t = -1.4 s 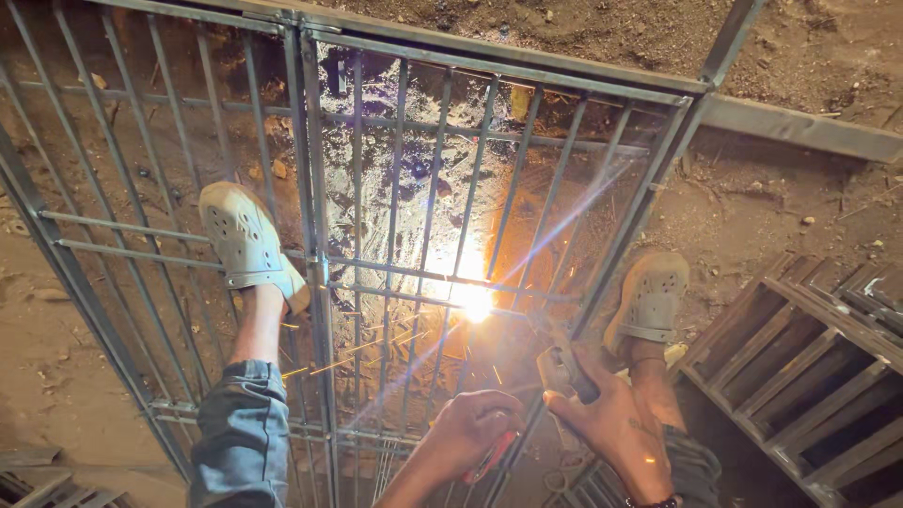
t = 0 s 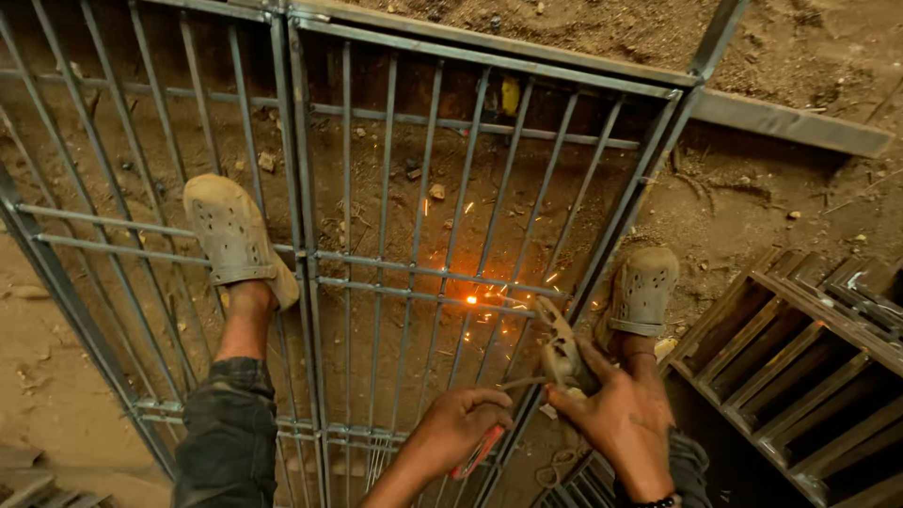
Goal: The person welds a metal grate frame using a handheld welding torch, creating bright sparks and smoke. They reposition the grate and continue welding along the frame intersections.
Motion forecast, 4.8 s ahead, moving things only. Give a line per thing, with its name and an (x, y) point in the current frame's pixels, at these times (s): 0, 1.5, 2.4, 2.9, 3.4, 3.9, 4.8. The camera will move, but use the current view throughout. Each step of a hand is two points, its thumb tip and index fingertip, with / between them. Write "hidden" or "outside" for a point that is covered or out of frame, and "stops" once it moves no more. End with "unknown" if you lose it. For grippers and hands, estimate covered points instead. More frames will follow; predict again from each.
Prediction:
welding electrode holder: (563, 358) (579, 363) (589, 353) (592, 350) (592, 348) (611, 348) (620, 357)
left hand: (503, 406)/(514, 400) (489, 410)/(503, 403) (486, 407)/(501, 406) (488, 408)/(500, 407) (489, 406)/(501, 402) (492, 405)/(502, 402) (481, 410)/(496, 401)
right hand: (553, 403)/(589, 348) (565, 393)/(597, 346) (573, 383)/(616, 335) (572, 379)/(615, 331) (576, 382)/(615, 333) (592, 383)/(638, 341) (604, 383)/(645, 338)

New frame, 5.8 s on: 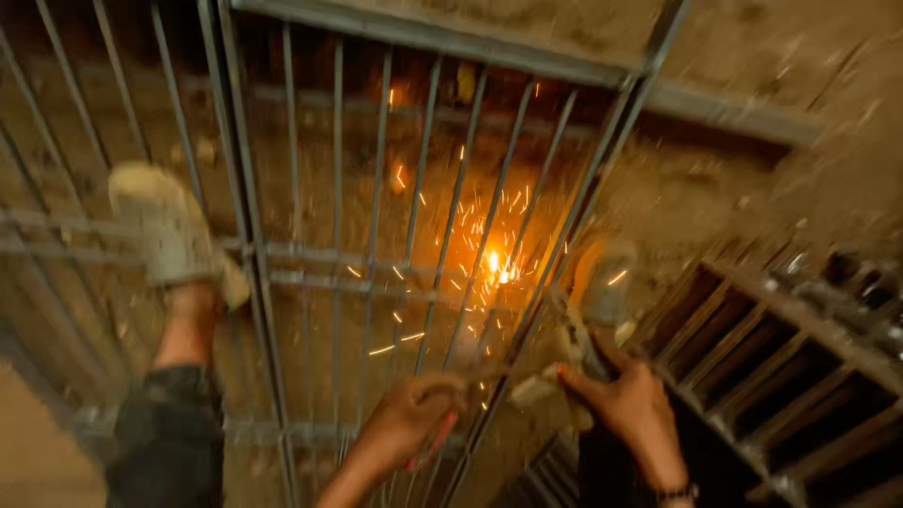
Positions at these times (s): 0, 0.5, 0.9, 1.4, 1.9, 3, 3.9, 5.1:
welding electrode holder: (576, 343) (559, 349) (561, 350) (559, 350) (557, 349) (517, 351) outside outside
red tape measure: (435, 439) (434, 442) (431, 440) (430, 442) (430, 441) hidden hidden outside
left hand: (450, 394)/(465, 387) (444, 406)/(459, 404) (443, 405)/(456, 399) (449, 401)/(458, 395) (443, 406)/(457, 397) (388, 477)/(401, 475) unknown
right hand: (555, 365)/(596, 319) (547, 383)/(584, 340) (544, 381)/(580, 340) (545, 379)/(578, 334) (544, 379)/(583, 335) (525, 370)/(514, 340) outside outside

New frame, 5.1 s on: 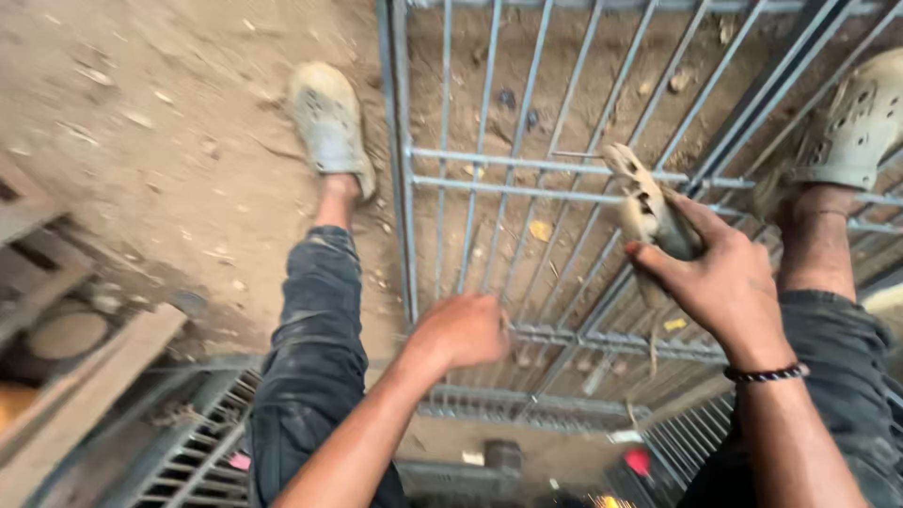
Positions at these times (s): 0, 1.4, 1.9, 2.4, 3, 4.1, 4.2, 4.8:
welding electrode holder: (650, 216) (631, 207) (620, 199) (616, 204) (615, 206) (625, 180) (614, 216) (599, 225)
red tape measure: (504, 325) (566, 110) (550, 112) (547, 118) (551, 117) (565, 81) (559, 107) (488, 115)
left hand: (502, 324)/(498, 319) (577, 55)/(570, 55) (575, 78)/(570, 91) (555, 111)/(559, 98) (579, 76)/(571, 85) (583, 77)/(579, 94) (584, 72)/(579, 92) (506, 70)/(499, 83)
right hand: (630, 244)/(677, 186) (613, 244)/(649, 185) (603, 243)/(638, 182) (598, 240)/(636, 186) (599, 241)/(641, 192) (607, 225)/(647, 174) (603, 248)/(636, 196) (588, 261)/(618, 210)

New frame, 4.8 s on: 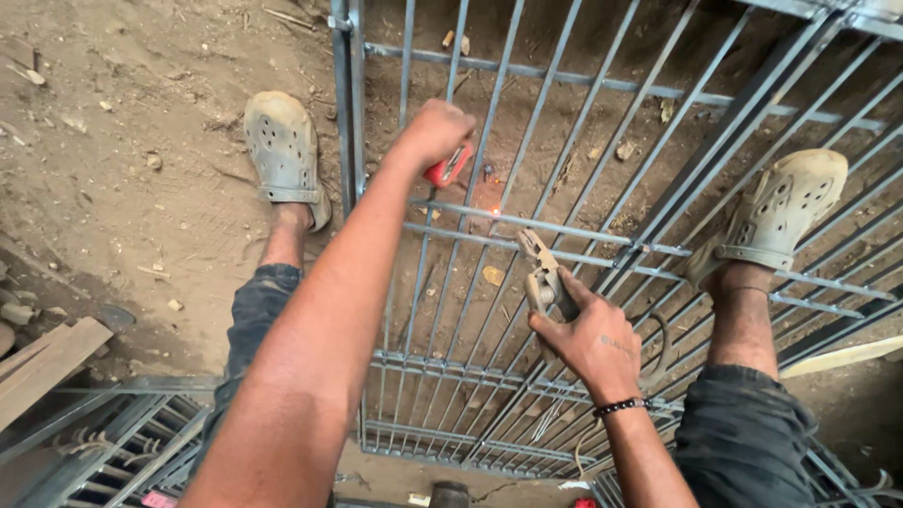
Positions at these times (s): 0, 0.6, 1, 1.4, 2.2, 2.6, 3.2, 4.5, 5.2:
welding electrode holder: (546, 286) (544, 286) (541, 288) (541, 291) (536, 286) (521, 260) (507, 260) (511, 258) (488, 269)
red tape measure: (450, 164) (441, 345) hidden hidden hidden (471, 383) (485, 374) stops
left hand: (470, 124)/(463, 134) (443, 321)/(453, 320) (449, 318)/(453, 308) (453, 304)/(454, 294) (459, 312)/(463, 299) (502, 350)/(520, 332) (500, 338)/(500, 340) (497, 342)/(507, 343) (499, 339)/(500, 357)
right hand: (532, 322)/(565, 272) (529, 322)/(560, 272) (523, 314)/(562, 273) (526, 318)/(560, 272) (520, 318)/(552, 271) (509, 297)/(548, 245) (487, 288)/(517, 225) (491, 286)/(534, 239) (476, 305)/(511, 252)

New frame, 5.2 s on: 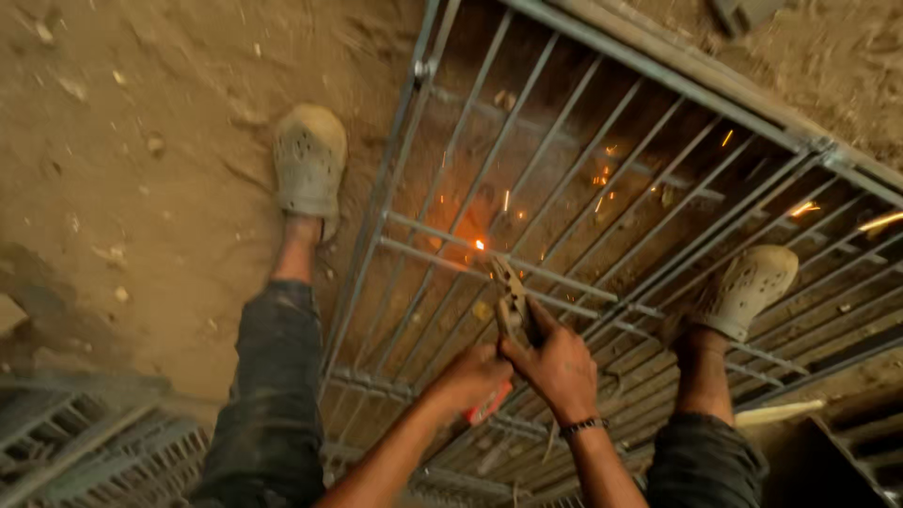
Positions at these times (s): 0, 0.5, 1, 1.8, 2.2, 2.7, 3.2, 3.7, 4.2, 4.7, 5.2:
welding electrode holder: (514, 312) (509, 320) (508, 315) (508, 314) (509, 316) (484, 298) (476, 302) (475, 303) (477, 302) (486, 278) (484, 281)
red tape measure: (488, 404) (483, 411) (480, 407) (485, 404) (484, 406) (459, 402) (451, 405) (450, 406) (448, 407) hidden hidden
left hand: (508, 378)/(505, 394) (508, 367)/(511, 370) (502, 367)/(505, 373) (498, 371)/(506, 367) (496, 368)/(497, 362) (482, 355)/(479, 369) (470, 353)/(469, 350) (469, 356)/(462, 339) (471, 357)/(455, 333) (474, 343)/(480, 338) (473, 349)/(477, 319)
right hand: (501, 345)/(534, 299) (487, 344)/(514, 290) (493, 345)/(523, 305) (492, 343)/(521, 304) (493, 342)/(520, 303) (474, 333)/(504, 285) (462, 329)/(494, 285) (461, 328)/(491, 282) (462, 329)/(494, 289) (474, 309)/(511, 269) (469, 314)/(504, 271)

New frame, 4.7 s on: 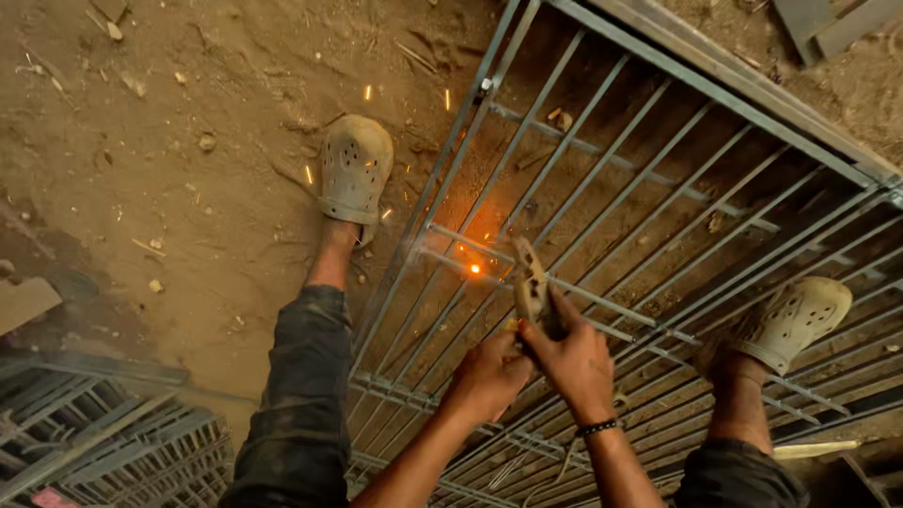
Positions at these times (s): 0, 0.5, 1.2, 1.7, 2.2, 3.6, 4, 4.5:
welding electrode holder: (533, 296) (531, 300) (535, 301) (531, 302) (507, 278) (497, 285) stops
left hand: (522, 363)/(526, 358) (518, 368)/(520, 337) (514, 368)/(518, 342) (520, 366)/(523, 359) (502, 339)/(498, 343) (491, 344)/(490, 334) (494, 345)/(485, 330) (499, 348)/(483, 323)
right hand: (521, 328)/(557, 288) (517, 333)/(551, 290) (515, 324)/(556, 312) (518, 333)/(542, 290) (497, 315)/(532, 270) (484, 312)/(511, 269) (481, 308)/(507, 268) (487, 321)/(508, 276)

